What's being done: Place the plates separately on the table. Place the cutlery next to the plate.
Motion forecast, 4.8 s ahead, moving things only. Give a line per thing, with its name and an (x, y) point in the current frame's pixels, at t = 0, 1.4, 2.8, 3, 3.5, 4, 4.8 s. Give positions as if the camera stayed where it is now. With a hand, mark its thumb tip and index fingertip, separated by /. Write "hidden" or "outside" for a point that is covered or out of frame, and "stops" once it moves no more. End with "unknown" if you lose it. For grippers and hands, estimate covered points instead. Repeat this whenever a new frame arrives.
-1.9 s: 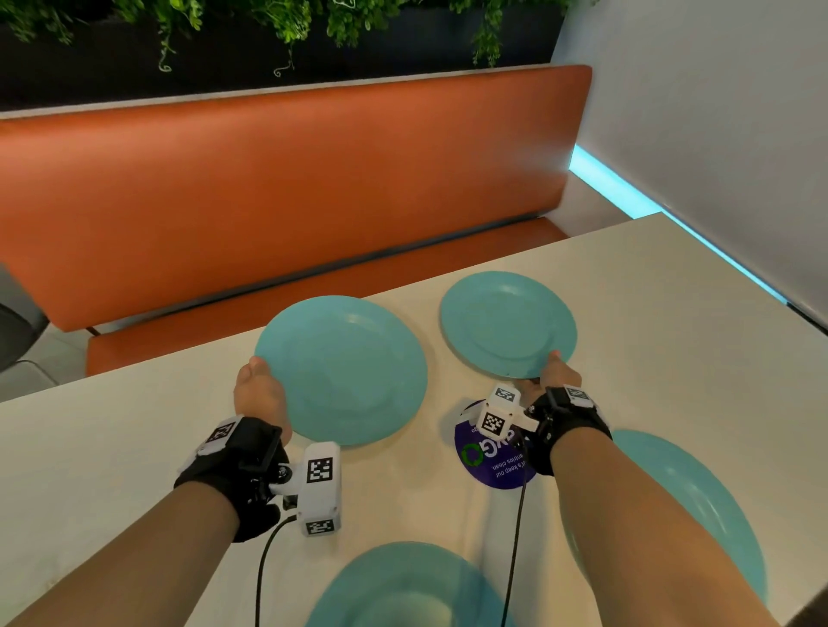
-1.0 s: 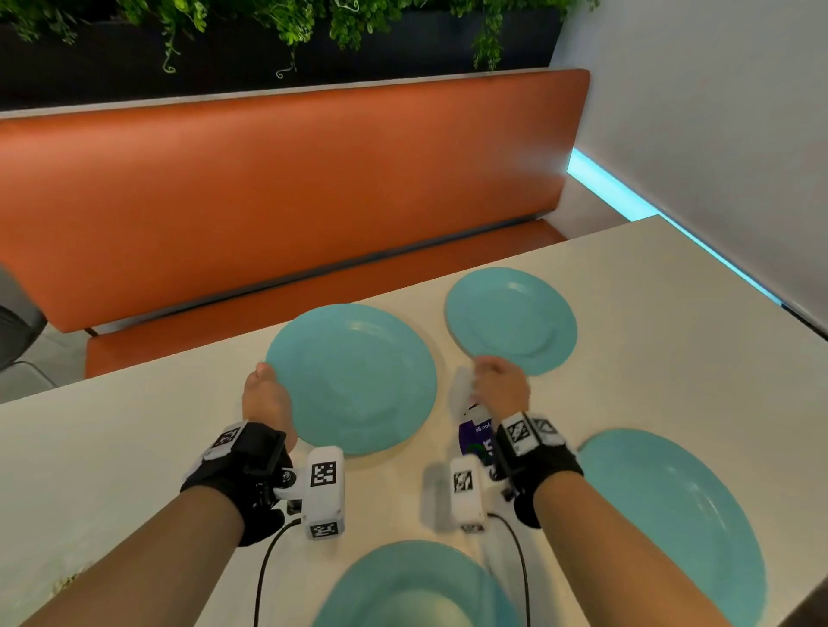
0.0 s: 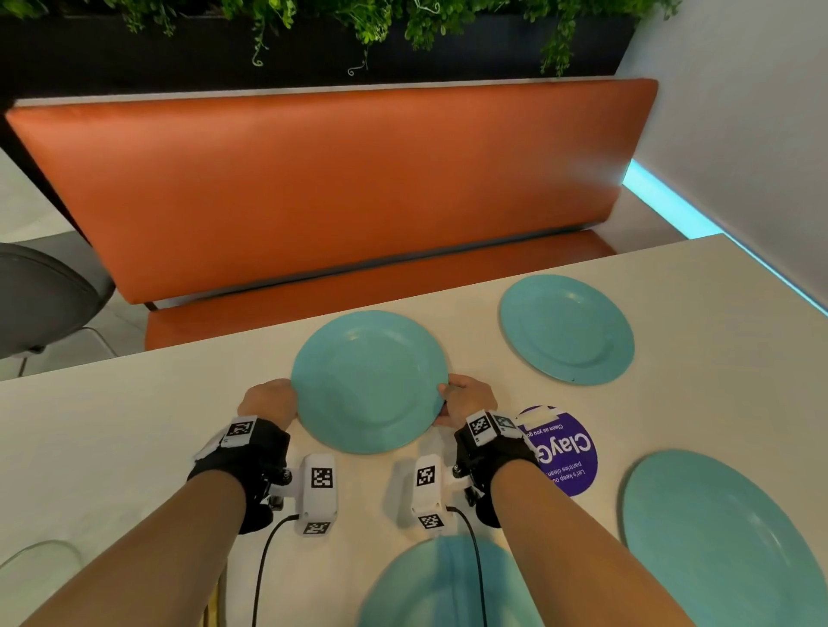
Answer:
bunch of gold forks and spoons: hidden (167, 571) (166, 570) (158, 577) (281, 609) outside (263, 564)
left hand: (288, 394)/(288, 388) (291, 456)/(277, 432) outside outside outside outside (270, 590)/(275, 621)
right hand: (435, 388)/(431, 381) (425, 453)/(420, 451) outside outside outside outside outside

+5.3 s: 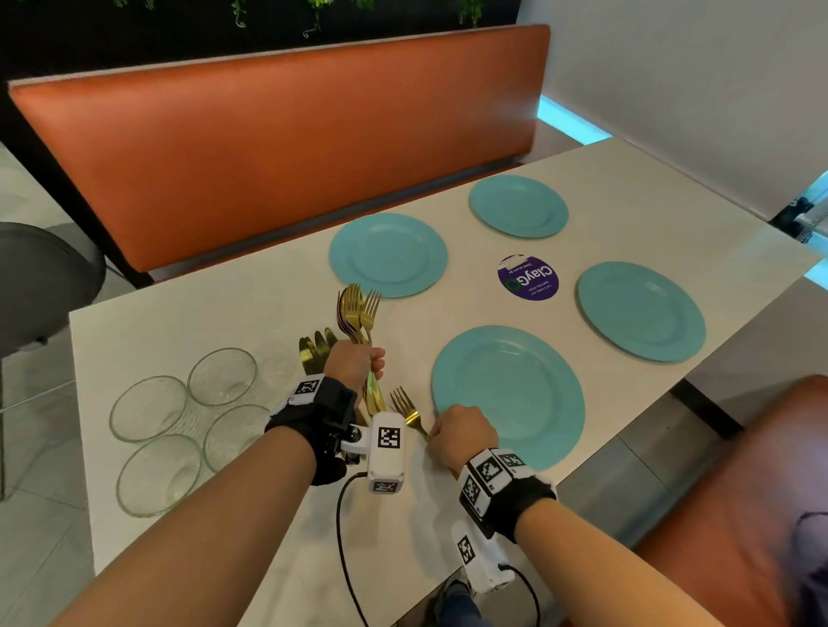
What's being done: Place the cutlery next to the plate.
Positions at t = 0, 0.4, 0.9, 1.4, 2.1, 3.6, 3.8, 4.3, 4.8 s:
bunch of gold forks and spoons: (364, 339) (361, 339) (358, 341) (361, 343) (433, 350) (501, 282) (505, 285) stops
gold fork: (424, 433) (432, 426) (433, 426) (434, 427) (446, 443) stops
left hand: (371, 353)/(384, 355) (368, 353)/(382, 352) (366, 356)/(378, 359) (368, 358)/(379, 360) (439, 361)/(448, 360) (511, 287)/(507, 283) stops
right hand: (439, 432)/(435, 431) (438, 427)/(446, 430) (443, 427)/(448, 430) (444, 426)/(449, 430) (465, 353)/(470, 368) (584, 340)/(583, 345) (585, 335)/(595, 336) (585, 329)/(600, 326) (580, 317)/(596, 320)

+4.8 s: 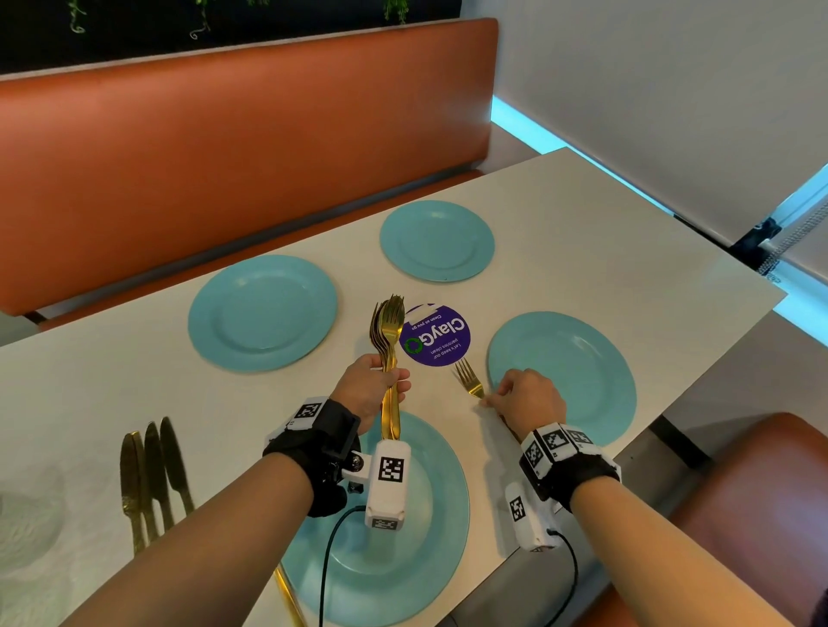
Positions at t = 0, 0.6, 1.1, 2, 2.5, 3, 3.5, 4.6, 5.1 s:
bunch of gold forks and spoons: (389, 361) (416, 383) (403, 353) (320, 289) (296, 279) (293, 276) (294, 276) (378, 345) (337, 393)
gold fork: hidden hidden (413, 384) (392, 283) (371, 260) (369, 246) (372, 246) (381, 258) (381, 258)
left hand: (395, 368)/(393, 360) (428, 394)/(427, 383) (421, 363)/(416, 355) (332, 295)/(336, 289) (307, 282)/(307, 274) (306, 278)/(304, 271) (307, 279)/(305, 272) (388, 347)/(396, 344) (348, 396)/(355, 398)
right hand: (481, 394)/(501, 397) (424, 370)/(426, 380) (423, 365)/(416, 367) (389, 283)/(407, 287) (378, 269)/(385, 265) (377, 256)/(385, 252) (375, 255)/(390, 250) (388, 339)/(389, 344) (474, 439)/(478, 450)

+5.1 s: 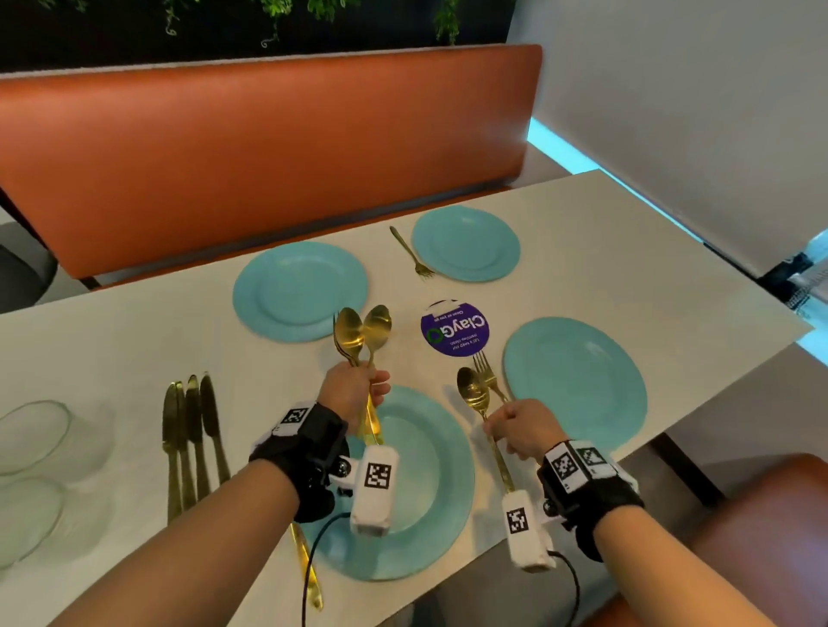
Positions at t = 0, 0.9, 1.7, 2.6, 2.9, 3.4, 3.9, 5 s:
bunch of gold forks and spoons: (364, 363) (321, 342) (334, 339) (348, 343) (402, 350) (455, 340) (445, 320) (450, 293)
gold spoon: (488, 427) (473, 430) (467, 431) (473, 428) stops
gold spoon: hidden hidden hidden hidden hidden hidden (553, 336) (621, 359)
left hand: (373, 369)/(379, 369) (333, 347)/(343, 348) (345, 342)/(353, 343) (356, 346)/(366, 346) (406, 354)/(416, 349) (461, 345)/(478, 344) (454, 320)/(461, 321) (459, 296)/(463, 294)
right hand: (485, 423)/(489, 432) (469, 415)/(480, 420) (465, 422)/(473, 427) (464, 399)/(470, 412) (440, 341)/(439, 355) (463, 340)/(454, 341) (553, 323)/(554, 331) (629, 349)/(624, 352)

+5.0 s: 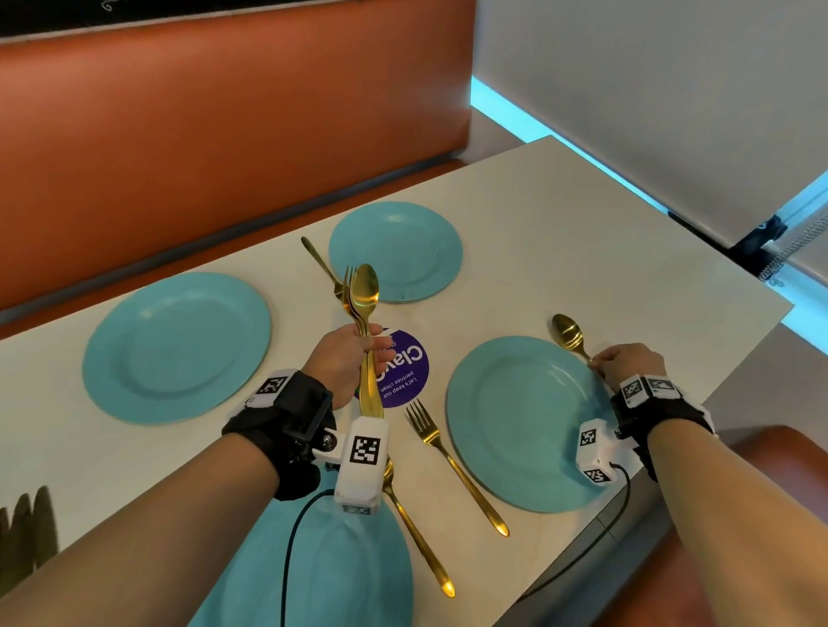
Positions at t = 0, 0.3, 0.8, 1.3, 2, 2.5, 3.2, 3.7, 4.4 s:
bunch of gold forks and spoons: (366, 334) (366, 333) (366, 335) (371, 339) (340, 387) (290, 417) (270, 274) (283, 263) (272, 264)
gold spoon: hidden hidden hidden hidden (352, 387) (289, 461) (475, 235) (459, 222) (446, 217)
left hand: (378, 337)/(383, 331) (379, 336)/(385, 332) (377, 338)/(383, 333) (385, 339)/(390, 334) (355, 397)/(367, 408) (310, 422)/(320, 450) (281, 264)/(285, 269) (290, 253)/(300, 258) (279, 255)/(290, 258)
right hand: (595, 364)/(589, 366) (598, 363)/(589, 363) (598, 364)/(585, 364) (594, 344)/(587, 345) (363, 388)/(348, 387) (324, 426)/(319, 426) (478, 257)/(489, 248) (475, 232)/(477, 237) (444, 225)/(470, 231)

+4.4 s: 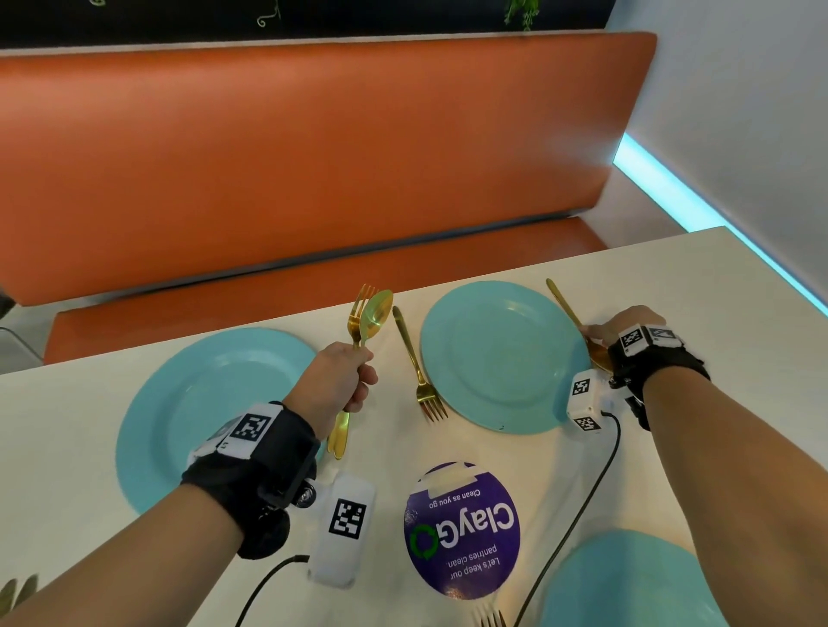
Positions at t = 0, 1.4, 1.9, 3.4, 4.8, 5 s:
bunch of gold forks and spoons: (354, 362) (363, 390) (309, 525) (144, 422) (156, 415) (158, 417)
gold spoon: hidden hidden (288, 597) (353, 397) hidden (332, 381)
left hand: (365, 350)/(377, 361) (367, 379)/(382, 388) (310, 549)/(342, 563) (148, 429)/(161, 419) (151, 424)/(169, 410) (152, 426)/(170, 415)
right hand: (572, 330)/(605, 346) (542, 317)/(557, 324) (341, 536)/(328, 504) (350, 415)/(366, 400) unknown

